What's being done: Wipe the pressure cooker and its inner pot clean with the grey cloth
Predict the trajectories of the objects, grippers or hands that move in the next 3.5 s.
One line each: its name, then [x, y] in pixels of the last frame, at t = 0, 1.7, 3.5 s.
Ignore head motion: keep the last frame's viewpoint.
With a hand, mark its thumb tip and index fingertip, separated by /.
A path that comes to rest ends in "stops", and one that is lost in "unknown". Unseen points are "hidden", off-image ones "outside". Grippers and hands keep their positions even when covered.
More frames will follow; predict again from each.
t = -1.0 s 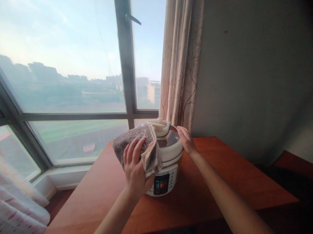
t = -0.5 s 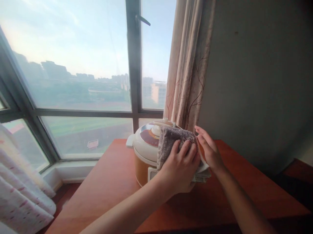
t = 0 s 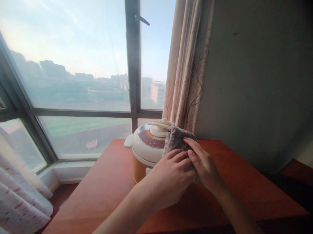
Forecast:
grey cloth: [179, 143] [192, 140] [189, 148]
left hand: [190, 178]/[198, 175] [129, 139]/[133, 134] unknown
right hand: [188, 151]/[182, 139] [191, 132]/[184, 136] [183, 139]/[180, 140]

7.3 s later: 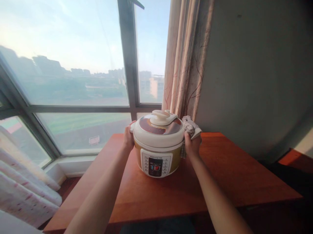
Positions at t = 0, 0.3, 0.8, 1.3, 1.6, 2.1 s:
grey cloth: hidden [189, 127] [184, 145] [178, 165] [182, 154] [176, 156]

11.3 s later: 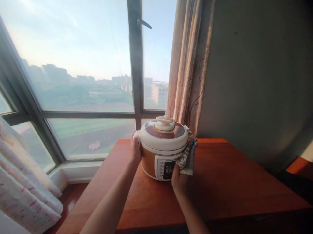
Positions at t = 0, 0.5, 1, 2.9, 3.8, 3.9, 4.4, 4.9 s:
grey cloth: [187, 157] [183, 139] [156, 182] [156, 170] [147, 153] [146, 152] [142, 143] [148, 151]
right hand: [176, 163]/[184, 152] [172, 154]/[177, 136] [154, 214]/[144, 187] [186, 125]/[182, 130] [190, 126]/[186, 132] stops

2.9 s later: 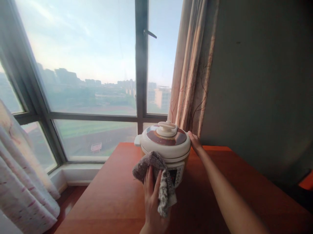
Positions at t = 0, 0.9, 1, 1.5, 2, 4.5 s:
grey cloth: [156, 177] [147, 159] [147, 157] [143, 148] [148, 157] hidden

